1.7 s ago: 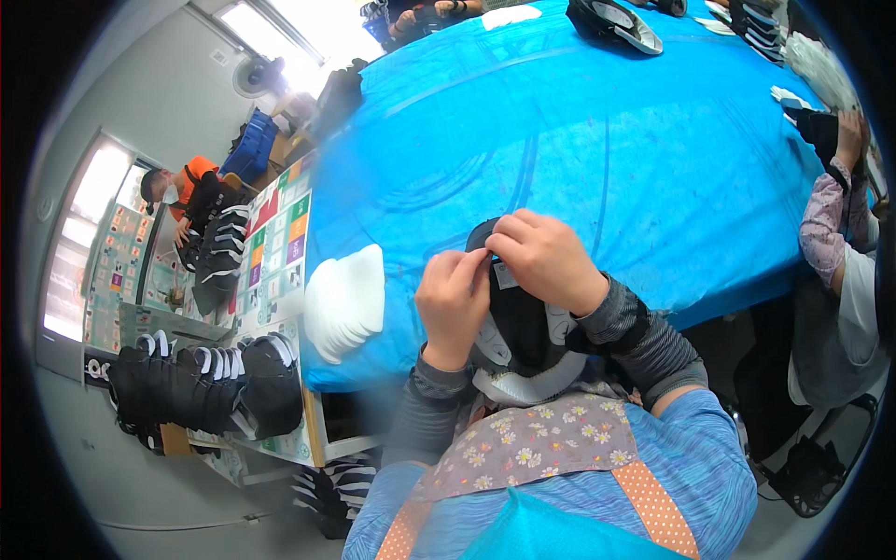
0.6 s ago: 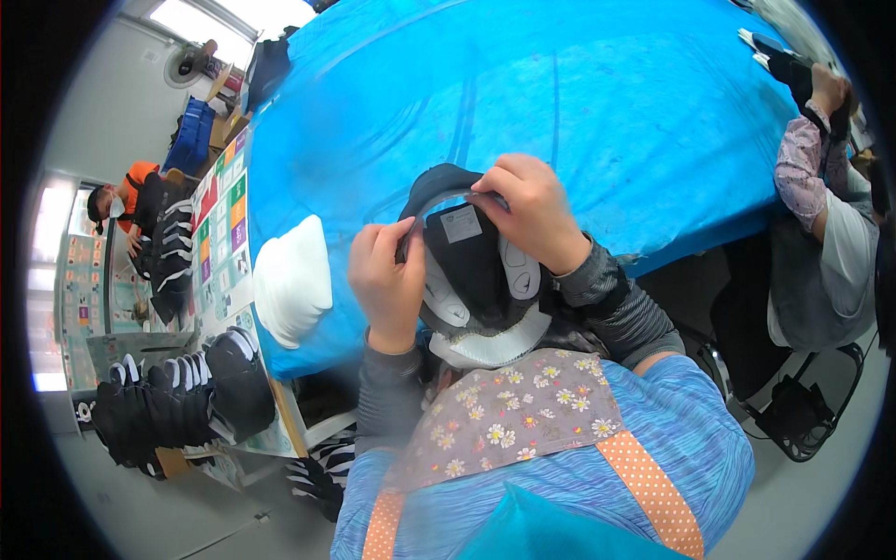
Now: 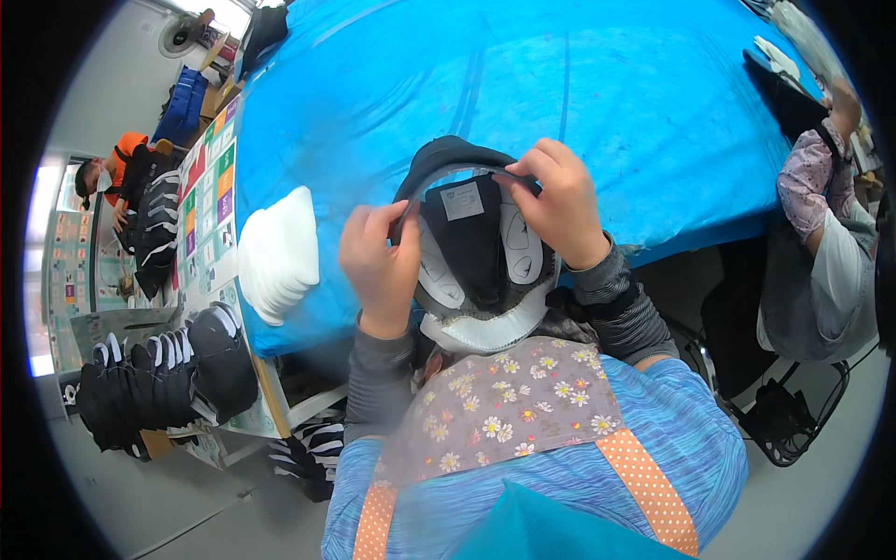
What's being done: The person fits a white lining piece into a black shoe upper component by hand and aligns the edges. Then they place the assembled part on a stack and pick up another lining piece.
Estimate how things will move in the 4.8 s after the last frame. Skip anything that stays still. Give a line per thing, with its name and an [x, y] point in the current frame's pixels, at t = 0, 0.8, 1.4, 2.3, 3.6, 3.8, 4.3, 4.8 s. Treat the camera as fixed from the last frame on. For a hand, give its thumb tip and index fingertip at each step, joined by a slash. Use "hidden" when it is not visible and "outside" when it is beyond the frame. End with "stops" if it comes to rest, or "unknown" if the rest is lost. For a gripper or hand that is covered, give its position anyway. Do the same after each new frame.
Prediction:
black shoe upper with grey lining: [469, 241] [469, 239] [468, 242] [469, 250] [431, 204] [406, 203] [426, 219] [373, 251]
left hand: [409, 211]/[400, 210] [408, 214]/[396, 220] [407, 209]/[398, 209] [414, 191]/[405, 182] [407, 223]/[407, 244] [371, 219]/[379, 228] [365, 207]/[366, 184] [298, 251]/[307, 239]
right hand: [504, 179]/[522, 176] [512, 186]/[525, 182] [508, 186]/[519, 182] [465, 177]/[468, 167] [456, 252]/[460, 208] [435, 252]/[445, 202] [490, 172]/[443, 170] [494, 175]/[493, 196]

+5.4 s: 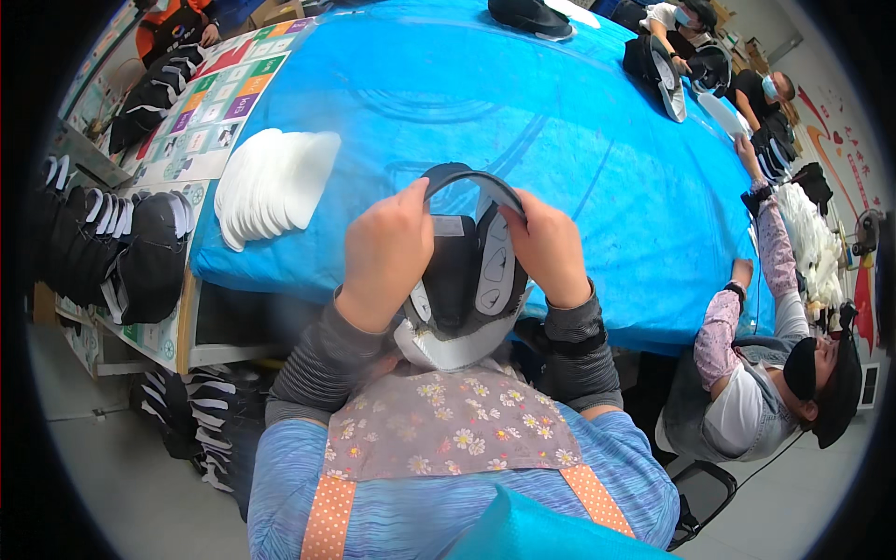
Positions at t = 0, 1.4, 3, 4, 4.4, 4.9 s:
black shoe upper with grey lining: [462, 266] [452, 264] [441, 256] [447, 258] [450, 259] [387, 251]
left hand: [427, 204]/[424, 182] [405, 217]/[397, 202] [415, 210]/[396, 192] [402, 205]/[398, 194] [392, 204]/[390, 191] [351, 230]/[348, 215]
right hand: [507, 208]/[509, 193] [491, 219]/[505, 213] [468, 222]/[489, 211] [487, 219]/[500, 206] [472, 227]/[495, 200] [628, 107]/[626, 107]

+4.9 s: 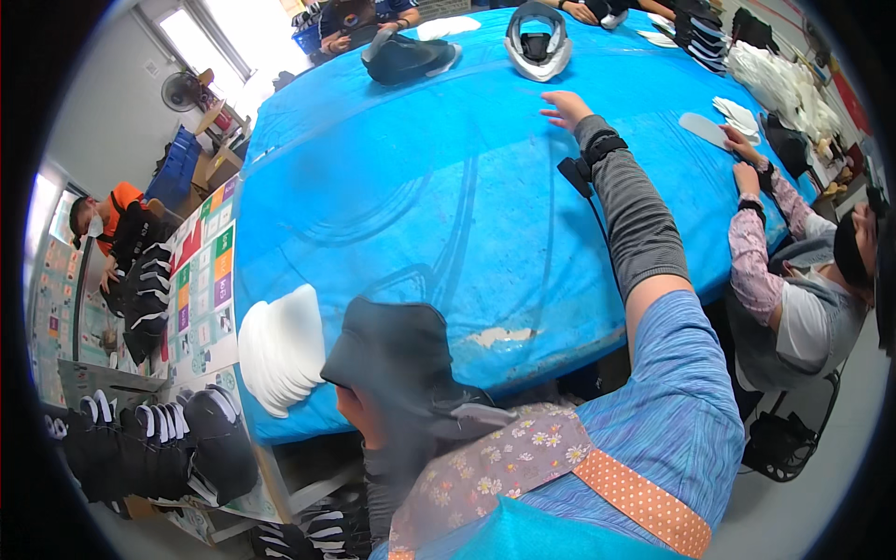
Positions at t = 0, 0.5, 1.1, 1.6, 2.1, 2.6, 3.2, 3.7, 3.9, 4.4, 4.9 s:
black shoe upper with grey lining: [399, 371] [376, 371] [379, 362] [394, 368] [407, 358] [365, 422] [153, 462] [198, 479] [201, 475] [202, 482] [205, 495]
black shoe upper with grey lining: [538, 42] [530, 39] [643, 88] [701, 199] stops
left hand: [359, 373]/[352, 357] [352, 392]/[326, 378] [355, 366]/[349, 352] [348, 381]/[347, 373] [359, 366]/[351, 358] [340, 424]/[322, 403] [229, 471]/[210, 499] [232, 472]/[214, 485] [238, 469]/[219, 483] [238, 467]/[221, 476] [224, 512]/[220, 503]
right hand: [539, 93]/[540, 93] [540, 77]/[540, 76] [724, 112]/[700, 109] [540, 174]/[531, 151] [442, 310]/[428, 281] [417, 376]/[404, 367] [117, 426]/[109, 423] [173, 461]/[166, 456] [174, 464]/[168, 457] [183, 480]/[176, 476] [198, 498]/[182, 471]

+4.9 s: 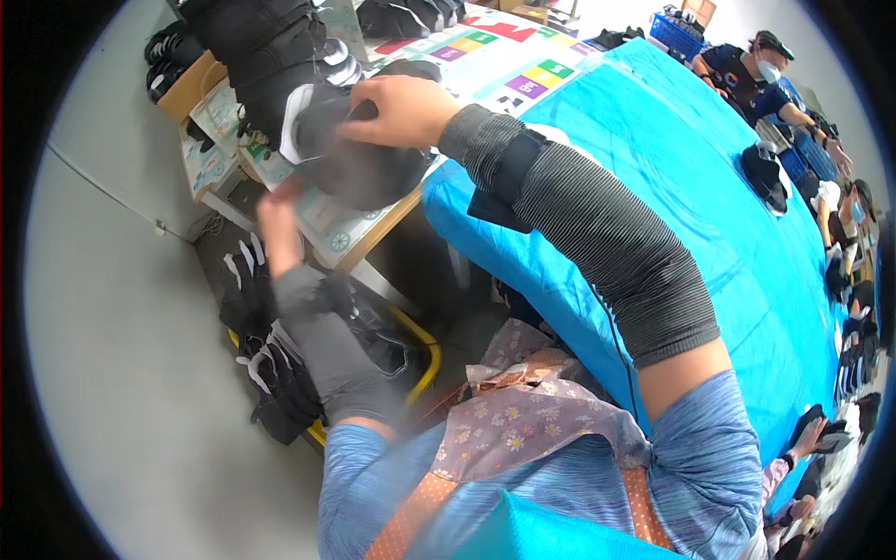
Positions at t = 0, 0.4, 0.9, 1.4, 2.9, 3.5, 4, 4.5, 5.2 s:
black shoe upper with grey lining: [350, 147] [361, 157] [366, 147] [392, 138] stops
white lining piece: hidden hidden hidden hidden [559, 164] [689, 275] [668, 249] [704, 256] [700, 262]
left hand: [294, 181]/[296, 171] [340, 79]/[330, 83] [336, 87]/[331, 95] [294, 87]/[285, 86] [545, 157]/[543, 144] [700, 245]/[696, 244] [642, 185]/[638, 186] [674, 232]/[672, 209] [687, 263]/[684, 217]
right hand: [343, 137]/[359, 104] [361, 113]/[371, 100] [363, 136]/[359, 121] [513, 390]/[490, 363] [655, 374]/[646, 358] [710, 296]/[719, 277] [692, 280]/[690, 267] [705, 279]/[699, 269] [709, 290]/[715, 273]

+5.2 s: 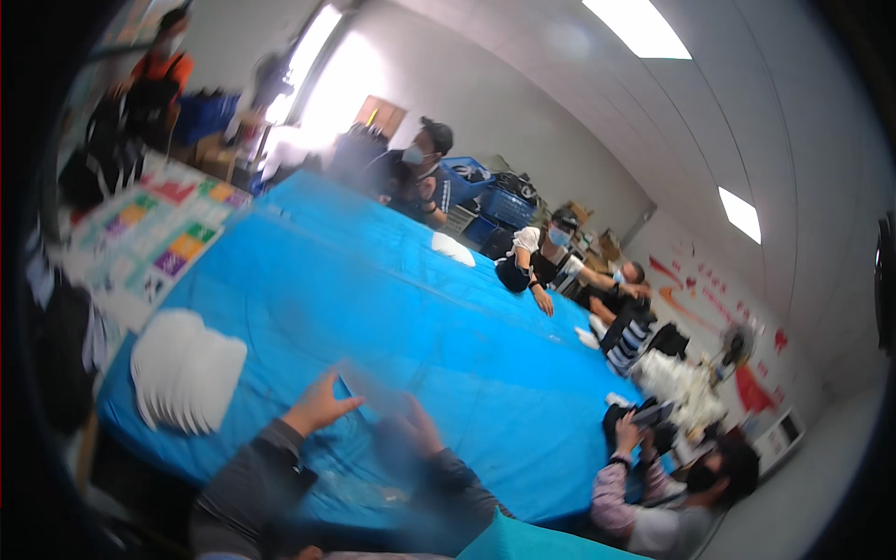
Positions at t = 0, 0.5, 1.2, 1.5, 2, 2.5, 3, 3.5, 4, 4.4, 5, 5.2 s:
white lining piece: [372, 391] [378, 395] [342, 398] [337, 399] [326, 391] [321, 391] [340, 385] [349, 401] [353, 392] [351, 410] [343, 388] [332, 398]
left hand: [358, 399]/[340, 356] [365, 409]/[348, 369] [342, 394]/[318, 344] [328, 392]/[319, 350] [318, 384]/[311, 350] [319, 383]/[314, 354] [323, 387]/[312, 355] [357, 418]/[348, 363] [357, 407]/[357, 360] [364, 435]/[360, 373] [339, 390]/[334, 364] [334, 395]/[329, 395]
right hand: [394, 410]/[394, 391] [396, 411]/[393, 397] [362, 420]/[353, 410] [362, 420]/[351, 412] [352, 421]/[341, 413] [344, 411]/[338, 414] [365, 410]/[353, 409] [364, 428]/[349, 422] [366, 424]/[352, 415] [356, 433]/[345, 426] [359, 415]/[349, 414] [354, 415]/[351, 414]

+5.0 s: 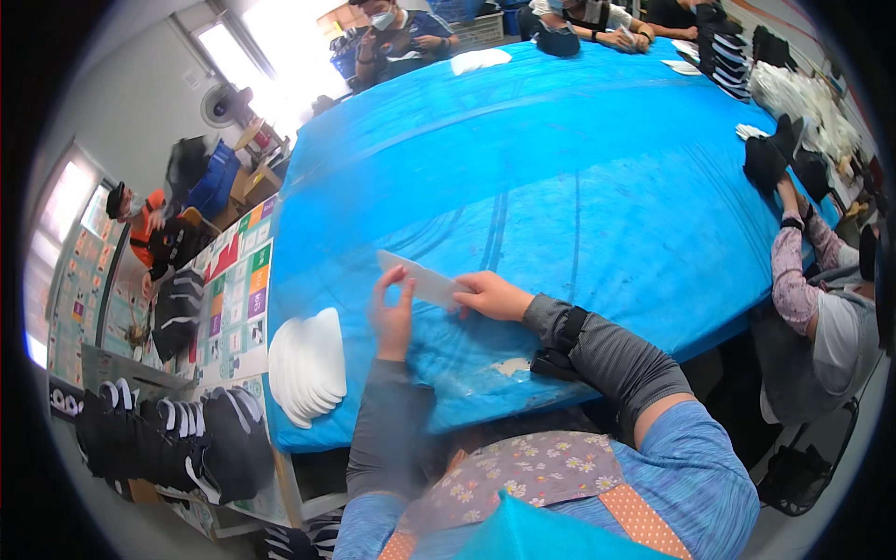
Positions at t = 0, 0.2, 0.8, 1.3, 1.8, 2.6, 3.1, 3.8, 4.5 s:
white lining piece: [424, 281] [422, 296] [423, 301] [436, 307] [425, 309] [468, 221] [487, 201] [490, 206] [468, 189]
black shoe upper with grey lining: [186, 168] [186, 168] [186, 168] [186, 168] [186, 168] [373, 203] [437, 352] stops
left hand: [421, 286]/[403, 266] [422, 292]/[421, 294] [437, 296]/[451, 300] [415, 290]/[417, 301] [371, 231]/[350, 209] [307, 176]/[304, 178] [345, 299]/[347, 294] outside [465, 479]/[428, 456]
right hand: [452, 297]/[448, 300] [449, 300]/[452, 297] [447, 301]/[452, 302] [447, 297]/[456, 299] [444, 296]/[450, 295] [486, 234]/[482, 240] [498, 222]/[495, 219] [510, 222]/[504, 221] [520, 206]/[512, 200]

